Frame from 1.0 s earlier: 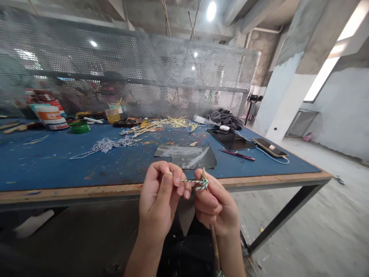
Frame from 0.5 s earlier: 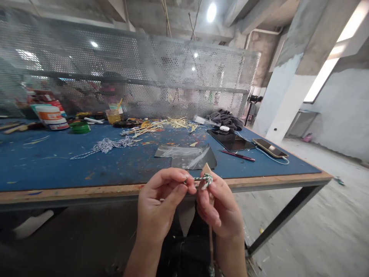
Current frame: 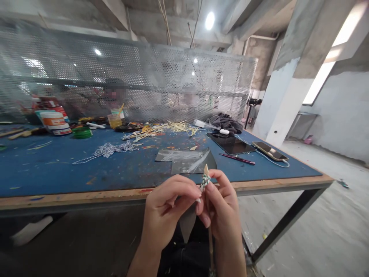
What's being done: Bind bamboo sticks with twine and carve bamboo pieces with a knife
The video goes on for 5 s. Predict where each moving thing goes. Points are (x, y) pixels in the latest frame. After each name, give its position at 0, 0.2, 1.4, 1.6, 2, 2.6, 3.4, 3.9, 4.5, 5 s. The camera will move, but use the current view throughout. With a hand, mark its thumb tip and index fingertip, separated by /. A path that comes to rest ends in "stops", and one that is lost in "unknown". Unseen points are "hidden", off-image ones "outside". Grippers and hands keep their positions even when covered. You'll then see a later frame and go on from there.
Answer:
bamboo stick bound with green-white twine: (210, 231) (211, 232) (199, 186) (198, 186) (197, 188) (201, 184) (192, 181) (191, 180) (194, 186) (191, 184)
left hand: (195, 195)/(200, 200) (195, 196)/(201, 203) (195, 186)/(192, 194) (196, 187)/(190, 196) (188, 181)/(187, 194) (195, 189)/(197, 190) (190, 181)/(189, 188) (189, 188)/(188, 194) (193, 193)/(185, 187) (172, 179)/(152, 191)
right hand: (207, 181)/(203, 180) (206, 180)/(201, 186) (195, 187)/(196, 197) (194, 186)/(194, 199) (190, 191)/(192, 199) (199, 184)/(197, 194) (195, 189)/(195, 191) (188, 193)/(189, 190) (194, 192)/(196, 196) (203, 181)/(203, 190)

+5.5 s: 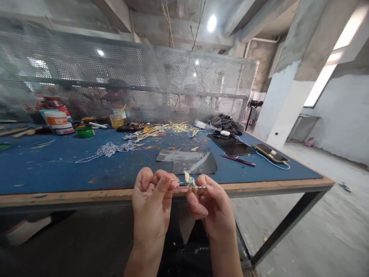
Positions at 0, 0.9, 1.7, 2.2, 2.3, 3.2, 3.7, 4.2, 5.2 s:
bamboo stick bound with green-white twine: (191, 183) (196, 218) (206, 180) (200, 182) (199, 181) (196, 184) (190, 181) (194, 179) (190, 198)
left hand: (174, 176)/(151, 190) (195, 182)/(194, 188) (201, 180)/(210, 194) (196, 178)/(198, 201) (197, 178)/(196, 201) (194, 182)/(193, 181) (187, 174)/(187, 179) (193, 179)/(192, 181) (189, 190)/(184, 199)
right hand: (206, 184)/(203, 192) (232, 177)/(209, 173) (223, 177)/(225, 172) (202, 184)/(200, 183) (201, 182)/(200, 183) (202, 182)/(199, 194) (205, 184)/(202, 201) (196, 185)/(194, 190) (191, 200)/(188, 199)

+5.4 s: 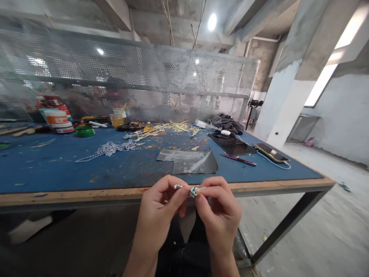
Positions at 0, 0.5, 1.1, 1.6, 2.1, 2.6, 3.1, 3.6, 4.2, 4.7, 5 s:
bamboo stick bound with green-white twine: (194, 192) (196, 194) (199, 202) (205, 188) (210, 190) (202, 200) (201, 202) (198, 198) (201, 198) (201, 195) (204, 195)
left hand: (189, 186)/(188, 196) (190, 188)/(190, 197) (196, 193)/(192, 204) (198, 190)/(199, 194) (203, 195)/(209, 193) (208, 211)/(195, 206) (209, 215)/(192, 208) (207, 203)/(191, 204) (204, 203)/(196, 207) (205, 199)/(197, 201) (205, 197)/(200, 201)
right hand: (196, 194)/(194, 196) (202, 198)/(198, 198) (200, 208)/(197, 191) (204, 192)/(200, 189) (209, 191)/(207, 192) (200, 203)/(199, 199) (200, 204)/(199, 200) (207, 212)/(207, 204) (212, 206)/(210, 200) (208, 195)/(208, 200) (210, 198)/(210, 202)

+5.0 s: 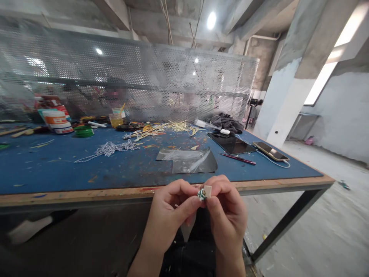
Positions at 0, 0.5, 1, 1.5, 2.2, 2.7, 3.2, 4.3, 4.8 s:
bamboo stick bound with green-white twine: (202, 194) (201, 188) (202, 188) (195, 208) (195, 187) (196, 189) (200, 190) (183, 185) (216, 182)
left hand: (203, 196)/(198, 200) (195, 189)/(200, 197) (199, 183)/(198, 200) (199, 188)/(201, 187) (191, 180)/(190, 187) (191, 183)/(191, 190) (191, 187)/(193, 190) (176, 179)/(175, 179) (165, 164)/(162, 158)
right hand: (208, 197)/(208, 201) (205, 192)/(206, 197) (206, 192)/(206, 195) (207, 188)/(206, 193) (201, 188)/(199, 194) (198, 192)/(204, 192) (199, 196)/(209, 188) (184, 205)/(180, 200) (206, 186)/(205, 193)

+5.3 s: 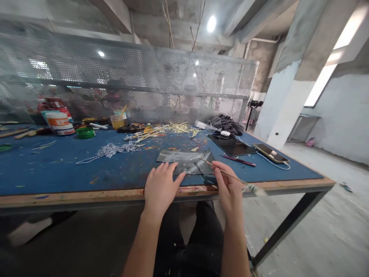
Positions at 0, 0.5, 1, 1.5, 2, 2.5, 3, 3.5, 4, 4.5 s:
bamboo stick bound with green-white twine: (226, 173) (256, 177) (221, 164) (227, 163) (220, 153) (235, 169) (217, 192) (221, 190) (225, 189) (225, 190)
gray sandpaper sheets: (189, 162) (189, 162) (194, 157) (192, 147) (181, 145) (184, 141) (183, 139) stops
left hand: (182, 173)/(177, 165) (191, 168)/(192, 158) (195, 169)/(196, 166) (198, 172)/(201, 173) (189, 158)/(189, 162) (187, 155)/(180, 155) (186, 157)/(181, 154) (184, 157)/(180, 148) (184, 157)/(177, 149) (183, 157)/(178, 151)
right hand: (218, 170)/(213, 166) (261, 172)/(263, 166) (216, 164)/(219, 161) (216, 153)/(218, 157) (221, 150)/(215, 163) (241, 159)/(225, 152) (207, 173)/(198, 169) (212, 170)/(199, 169) (216, 168)/(202, 168) (215, 169)/(200, 171)

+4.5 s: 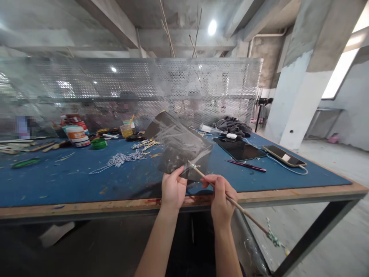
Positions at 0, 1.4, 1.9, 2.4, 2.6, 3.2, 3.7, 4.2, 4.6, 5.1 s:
bamboo stick bound with green-white twine: (231, 200) (230, 198) (254, 190) (286, 209) (301, 217) (334, 247) (282, 229) (272, 227) (276, 231) (253, 215)
gray sandpaper sheets: (181, 148) (178, 159) stops
right hand: (218, 177)/(203, 180) (223, 174)/(210, 174) (235, 166)/(226, 180) (273, 180)/(256, 190) (287, 187)/(271, 198) outside/(334, 260) (282, 204)/(253, 214) (277, 206)/(251, 220) (281, 209)/(251, 222) (248, 195)/(231, 206)

